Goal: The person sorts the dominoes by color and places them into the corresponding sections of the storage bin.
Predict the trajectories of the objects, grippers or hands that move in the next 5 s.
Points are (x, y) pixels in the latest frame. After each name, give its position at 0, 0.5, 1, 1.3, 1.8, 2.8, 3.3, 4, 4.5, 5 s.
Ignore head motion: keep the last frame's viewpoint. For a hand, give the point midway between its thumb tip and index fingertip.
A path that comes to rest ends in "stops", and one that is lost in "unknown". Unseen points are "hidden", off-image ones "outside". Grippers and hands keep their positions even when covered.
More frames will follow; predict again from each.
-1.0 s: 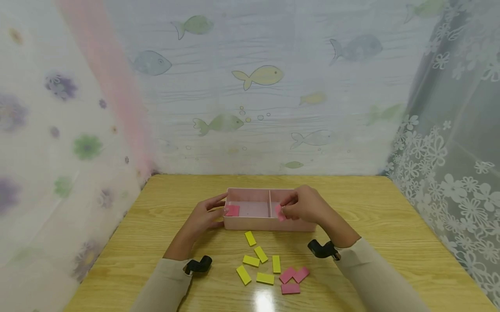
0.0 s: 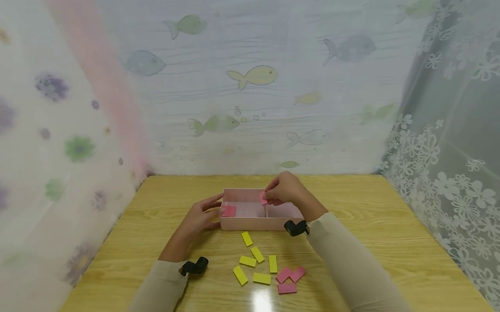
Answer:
pink domino: (263, 198) (257, 198) (247, 202) (243, 206) (240, 209) stops
right hand: (261, 195) (255, 196) (247, 202) (242, 205) (240, 208) (239, 211) (228, 200) (231, 202) (235, 199) (250, 200)

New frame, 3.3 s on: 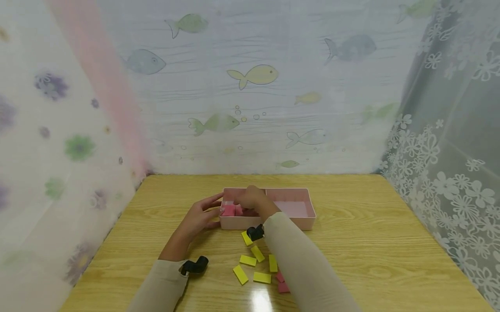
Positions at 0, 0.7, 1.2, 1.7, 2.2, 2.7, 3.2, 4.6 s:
right hand: (228, 200) (231, 202) (235, 199) (250, 200) (267, 218) (278, 239) (279, 256) (280, 267)

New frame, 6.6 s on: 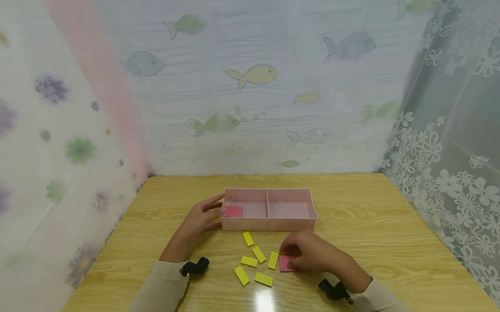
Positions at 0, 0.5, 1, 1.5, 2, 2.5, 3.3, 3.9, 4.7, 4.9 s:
pink domino: (287, 259) (289, 256) (289, 255) (289, 255) (289, 255) (290, 252) (289, 247) (291, 238) (282, 215) (280, 211)
right hand: (281, 258) (282, 256) (283, 255) (284, 254) (284, 254) (284, 250) (286, 245) (287, 234) (281, 212) (279, 207)

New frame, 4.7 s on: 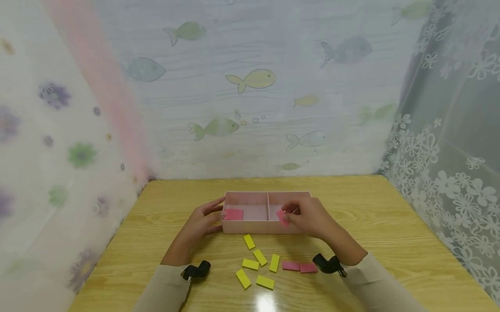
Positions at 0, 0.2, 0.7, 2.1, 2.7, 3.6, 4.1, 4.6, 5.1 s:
pink domino: (283, 218) (281, 213) (278, 206) (274, 193) (269, 194) (263, 197) (255, 199) (249, 205) (245, 211)
right hand: (281, 214) (280, 210) (276, 202) (272, 190) (267, 191) (263, 196) (257, 197) (252, 203) (247, 206)

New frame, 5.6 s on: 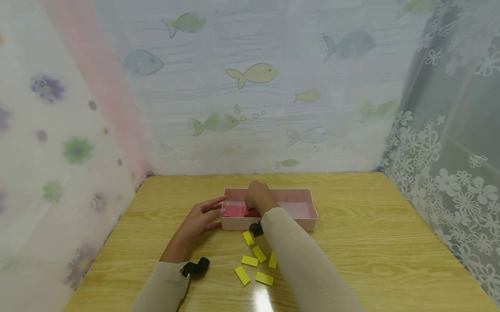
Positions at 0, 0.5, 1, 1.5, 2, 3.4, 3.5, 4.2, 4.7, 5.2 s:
right hand: (248, 205) (245, 204) (237, 205) (238, 199) (243, 192) (278, 225) (279, 230) (284, 240) (285, 251) (283, 252)

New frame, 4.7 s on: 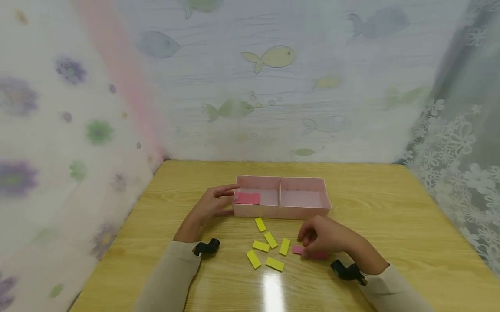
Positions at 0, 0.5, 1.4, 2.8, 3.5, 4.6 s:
pink domino: (300, 250) (300, 250) (301, 245) (299, 222) (288, 197) (276, 182)
right hand: (299, 249) (297, 250) (297, 244) (295, 220) (286, 195) (273, 182)

